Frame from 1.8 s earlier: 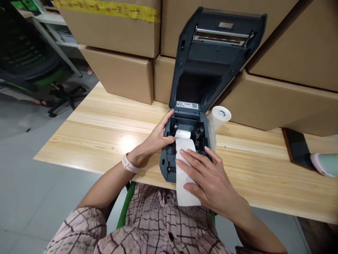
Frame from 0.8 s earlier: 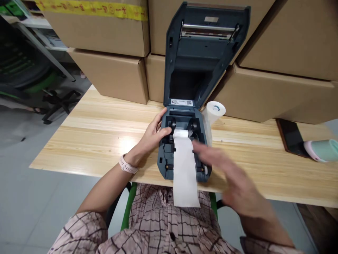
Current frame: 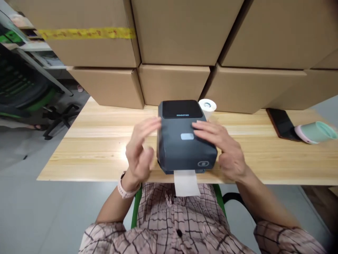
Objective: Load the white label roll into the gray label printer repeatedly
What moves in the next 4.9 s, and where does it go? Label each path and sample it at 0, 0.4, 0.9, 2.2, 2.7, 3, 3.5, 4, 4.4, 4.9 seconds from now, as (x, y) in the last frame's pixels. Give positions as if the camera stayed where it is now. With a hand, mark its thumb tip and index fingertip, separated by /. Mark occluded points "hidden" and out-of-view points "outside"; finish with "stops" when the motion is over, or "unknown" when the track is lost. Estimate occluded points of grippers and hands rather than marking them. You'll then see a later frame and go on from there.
gray label printer: (185, 135) (183, 136) (185, 136) (181, 117) (181, 108) (180, 107) (180, 113) stops
small white paper roll: (177, 132) (177, 132) (177, 132) (177, 132) (177, 130) (176, 133) (241, 113) (220, 117) stops
large white label roll: (207, 108) (207, 108) (207, 108) (207, 108) (207, 108) (207, 108) (207, 108) (207, 108) (205, 108) (231, 100)
left hand: (151, 142)/(160, 122) (174, 162)/(186, 145) (175, 181)/(175, 202) (168, 127)/(157, 108) (171, 131)/(161, 110) (167, 132)/(150, 107) (166, 131)/(151, 106) (165, 130)/(151, 105) (165, 131)/(150, 106) (165, 132)/(153, 106)
right hand: (221, 154)/(192, 132) (208, 160)/(185, 148) (210, 164)/(190, 143) (196, 90)/(205, 23) (178, 121)/(175, 125) (178, 134)/(168, 133) (236, 125)/(231, 113) (214, 124)/(216, 114) (210, 116)/(205, 98) (225, 88)/(210, 84)

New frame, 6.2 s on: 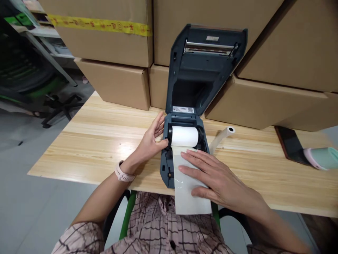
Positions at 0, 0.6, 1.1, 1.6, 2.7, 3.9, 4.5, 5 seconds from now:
gray label printer: (186, 114) (188, 116) (188, 116) (188, 117) (195, 120) (193, 158) (195, 156) (190, 154)
left hand: (170, 142)/(164, 110) (170, 141)/(166, 111) (171, 140)/(166, 113) (171, 140)/(166, 113) (166, 47)/(182, 60) (168, 192)/(183, 173) (175, 191)/(171, 204) (160, 186)/(159, 175)
right hand: (190, 193)/(179, 169) (178, 189)/(178, 169) (172, 190)/(177, 167) (169, 192)/(176, 166) (303, 55)/(213, 88) (207, 171)/(215, 143) (211, 174)/(195, 163) (189, 177)/(190, 166)

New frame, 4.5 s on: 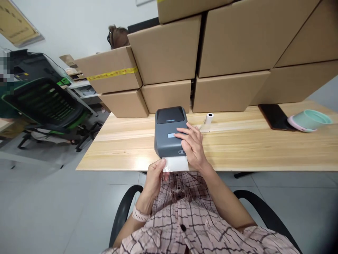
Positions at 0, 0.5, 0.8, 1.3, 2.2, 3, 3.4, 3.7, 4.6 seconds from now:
gray label printer: (172, 132) (170, 132) (172, 134) (167, 118) (172, 112) (172, 117) (173, 119) (172, 117) (172, 113)
small white paper roll: (209, 119) (209, 119) (209, 119) (209, 119) (209, 119) (209, 119) (209, 119) (207, 119) (170, 131)
large white label roll: (169, 124) (169, 124) (169, 124) (169, 124) (166, 122) (190, 102) (188, 107) stops
left hand: (165, 160)/(166, 173) (155, 158)/(154, 153) (160, 158)/(152, 145) (145, 126)/(146, 114) (162, 134)/(158, 114) stops
right hand: (184, 141)/(174, 137) (170, 146)/(172, 140) (180, 156)/(183, 140) (179, 124)/(183, 92) (169, 130)/(158, 113) (195, 111)/(193, 91) (198, 117)/(196, 99) (209, 120)/(204, 118) (170, 141)/(166, 131)

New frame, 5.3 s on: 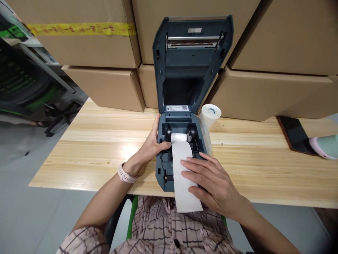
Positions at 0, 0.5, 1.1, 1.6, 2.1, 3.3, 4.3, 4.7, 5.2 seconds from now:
gray label printer: (181, 115) (181, 115) (187, 141) (185, 148) (186, 149) (193, 150) (183, 122) (181, 115) (181, 117)
small white paper roll: (179, 138) (179, 139) (179, 139) (179, 139) (179, 139) (179, 139) (179, 139) (178, 139) (177, 146)
left hand: (174, 142)/(159, 111) (158, 123)/(156, 112) (134, 133)/(149, 116) (172, 193)/(186, 171) (160, 207)/(168, 203) (143, 125)/(144, 122) (173, 142)/(162, 117) (168, 142)/(151, 114) (165, 142)/(149, 113)
right hand: (189, 187)/(183, 175) (232, 125)/(243, 82) (193, 152)/(184, 137) (212, 187)/(187, 163) (214, 184)/(188, 165) (214, 209)/(227, 161) (184, 73)/(183, 13) (182, 130)/(173, 130) (183, 147)/(166, 141)

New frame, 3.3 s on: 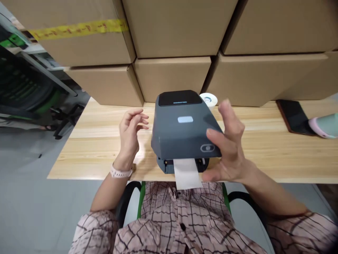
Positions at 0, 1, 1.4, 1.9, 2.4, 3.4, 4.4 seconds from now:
gray label printer: (183, 128) (178, 110) (178, 106) (178, 107) (178, 110) (179, 104) (177, 107)
small white paper roll: (176, 127) (176, 127) (176, 128) (175, 134) (224, 122) stops
large white label roll: (208, 100) (208, 100) (208, 100) (208, 100) (208, 100) hidden (177, 126)
left hand: (142, 116)/(143, 114) (171, 130)/(160, 109) (166, 131)/(149, 107) (164, 132)/(148, 106) (165, 132)/(149, 106) (164, 133)/(151, 105) (165, 131)/(156, 107)
right hand: (204, 177)/(209, 131) (174, 61)/(167, 5) (179, 120)/(171, 121) (182, 135)/(165, 131) (221, 127)/(215, 117) unknown

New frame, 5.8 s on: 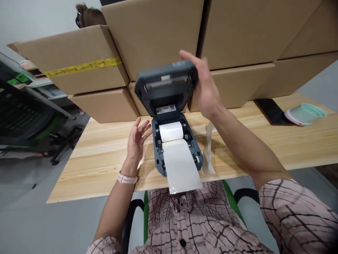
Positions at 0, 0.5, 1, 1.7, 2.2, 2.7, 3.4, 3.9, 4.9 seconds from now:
gray label printer: (171, 116) (174, 139) (175, 139) (175, 140) (175, 140) (175, 141) (169, 118) stops
large white label roll: (171, 131) (171, 131) (171, 131) (171, 131) (171, 131) (171, 131) (171, 131) (171, 131) (205, 106)
left hand: (135, 124)/(141, 116) (166, 169)/(167, 147) (160, 168)/(164, 157) (177, 183)/(174, 203) (165, 178)/(151, 157) (155, 179)/(152, 153) (165, 131)/(150, 112) (162, 139)/(151, 117) (162, 140)/(155, 115)
right hand: (200, 63)/(177, 56) (204, 170)/(183, 153) (196, 168)/(182, 156) (192, 168)/(178, 148) (186, 167)/(183, 146) (207, 179)/(203, 142) (175, 82)/(180, 43) (167, 103)/(160, 73) (201, 114)/(195, 88)

